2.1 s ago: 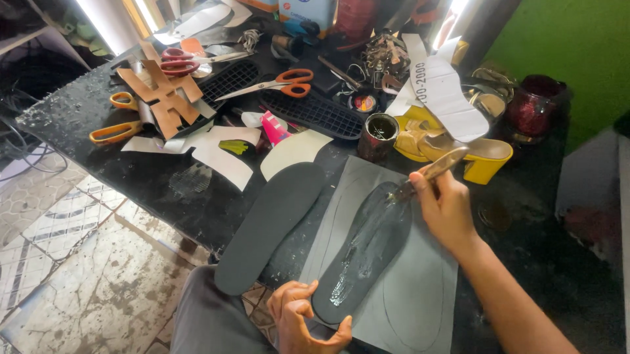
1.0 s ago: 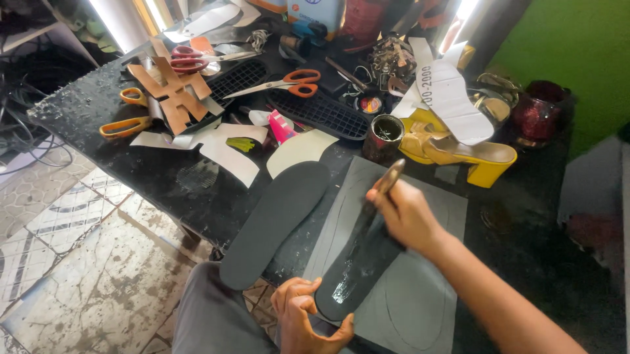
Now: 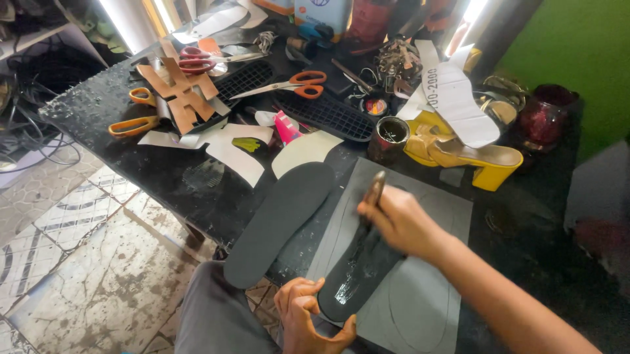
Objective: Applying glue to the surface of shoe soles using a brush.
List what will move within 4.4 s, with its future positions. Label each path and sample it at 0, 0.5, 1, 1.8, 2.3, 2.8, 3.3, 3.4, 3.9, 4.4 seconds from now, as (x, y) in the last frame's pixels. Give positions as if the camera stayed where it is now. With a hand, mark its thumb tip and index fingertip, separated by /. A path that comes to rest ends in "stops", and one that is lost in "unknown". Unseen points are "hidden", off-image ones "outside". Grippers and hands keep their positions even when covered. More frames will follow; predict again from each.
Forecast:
wooden-handled glue brush: (372, 200) (376, 192) (360, 198) (427, 176) (414, 184) (391, 209) (379, 214) (368, 234) (342, 262) (361, 227)
right hand: (366, 202)/(377, 200) (363, 208)/(371, 206) (357, 206)/(368, 201) (414, 183)/(416, 182) (397, 196)/(399, 198) (371, 227)/(372, 225) (363, 229)/(365, 229) (358, 235)/(363, 235) (337, 258)/(344, 256) (342, 245)/(350, 247)

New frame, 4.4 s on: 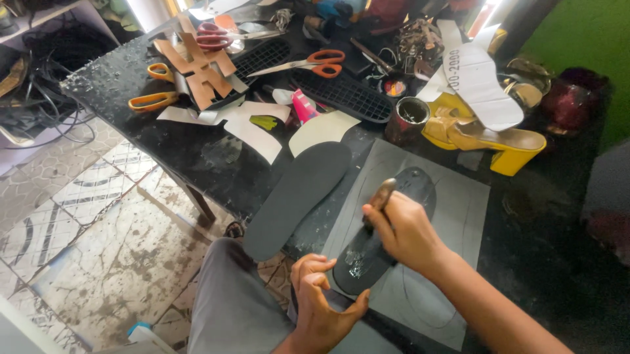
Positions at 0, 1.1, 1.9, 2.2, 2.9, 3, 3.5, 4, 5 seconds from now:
wooden-handled glue brush: (378, 204) (390, 223) (353, 240) (358, 220) (365, 221) (344, 252) (517, 76) (423, 86) (422, 91)
left hand: (365, 291)/(329, 278) (362, 293)/(327, 277) (355, 293)/(315, 278) (354, 292)/(313, 278) (352, 290)/(312, 279) (353, 290)/(312, 279) (348, 284)/(313, 276) stops
right hand: (358, 221)/(366, 223) (368, 242)/(376, 242) (345, 240)/(355, 241) (345, 232)/(355, 234) (352, 228)/(360, 230) (340, 243)/(349, 244) (488, 76)/(498, 72) (412, 83)/(425, 87) (413, 89)/(424, 92)

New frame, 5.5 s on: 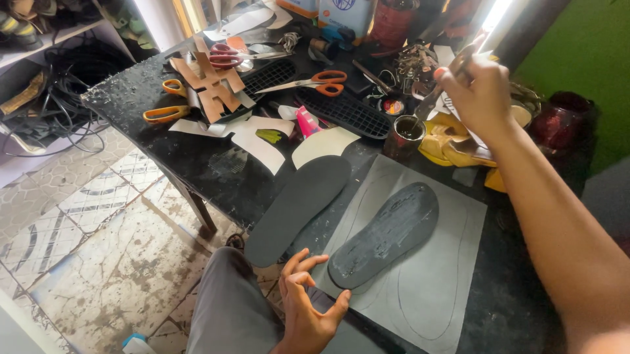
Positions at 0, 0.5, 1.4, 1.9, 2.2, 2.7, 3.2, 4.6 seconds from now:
wooden-handled glue brush: (448, 79) (442, 88) (495, 84) (391, 244) (379, 258) (405, 237) (353, 262) (340, 262)
right hand: (440, 71)/(449, 76) (446, 76)/(443, 84) (525, 68)/(517, 87) (393, 235)/(388, 237) (368, 259)/(374, 254) (392, 236)/(397, 236) (351, 258)/(356, 255) (335, 278)/(337, 269)

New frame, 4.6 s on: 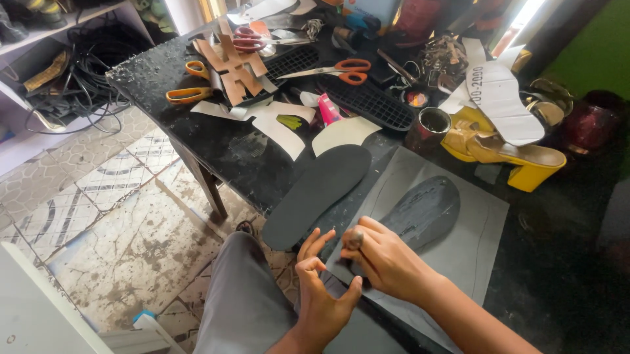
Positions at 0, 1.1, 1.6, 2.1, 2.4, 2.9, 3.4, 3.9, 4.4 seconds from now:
wooden-handled glue brush: (354, 248) (371, 267) (372, 269) (356, 264) (403, 262) (412, 249) (393, 257) (409, 239) (391, 225)
left hand: (358, 277)/(326, 266) (326, 270)/(322, 267) (327, 269)/(324, 267) (326, 269)/(326, 268) (326, 269)/(324, 268) (330, 269)/(325, 268) (334, 270)/(326, 270) (327, 270)/(325, 269) (327, 271)/(326, 270)
right hand: (349, 264)/(352, 255) (357, 269)/(365, 269) (357, 276)/(364, 274) (348, 273)/(354, 269) (385, 273)/(389, 271) (393, 256)/(396, 254) (383, 257)/(389, 256) (387, 250)/(392, 249) (381, 234)/(383, 230)

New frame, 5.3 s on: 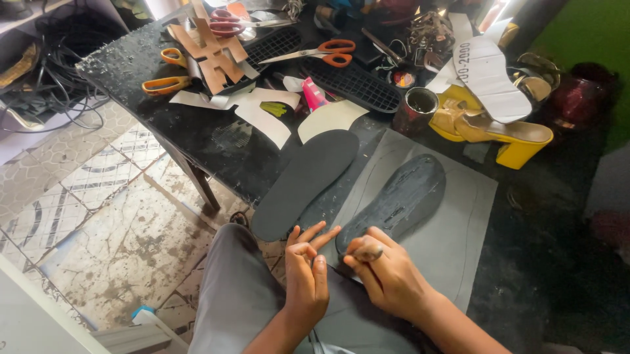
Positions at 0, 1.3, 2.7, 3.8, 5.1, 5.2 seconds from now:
wooden-handled glue brush: (365, 255) (400, 233) (391, 247) (351, 242) (445, 179) (432, 191)
left hand: (318, 256)/(317, 256) (316, 257)/(314, 257) (316, 256)/(316, 256) (357, 264)/(323, 252) (355, 264)/(323, 247) (355, 264)/(324, 245)
right hand: (351, 255)/(361, 256) (384, 245)/(390, 246) (376, 251)/(381, 252) (348, 243)/(351, 239) (421, 190)/(425, 186) (415, 199)/(418, 195)

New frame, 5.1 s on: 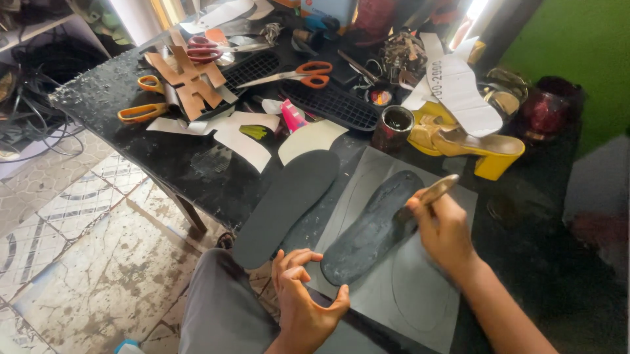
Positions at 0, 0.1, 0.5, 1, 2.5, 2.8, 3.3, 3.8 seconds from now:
wooden-handled glue brush: (425, 198) (413, 210) (488, 150) (432, 93) (458, 44) outside (538, 48) (454, 204)
right hand: (403, 209)/(407, 205) (398, 218)/(400, 215) (459, 155)/(461, 149) (429, 81)/(433, 87) (488, 37)/(472, 43) outside (586, 36)/(564, 70) (470, 193)/(454, 201)

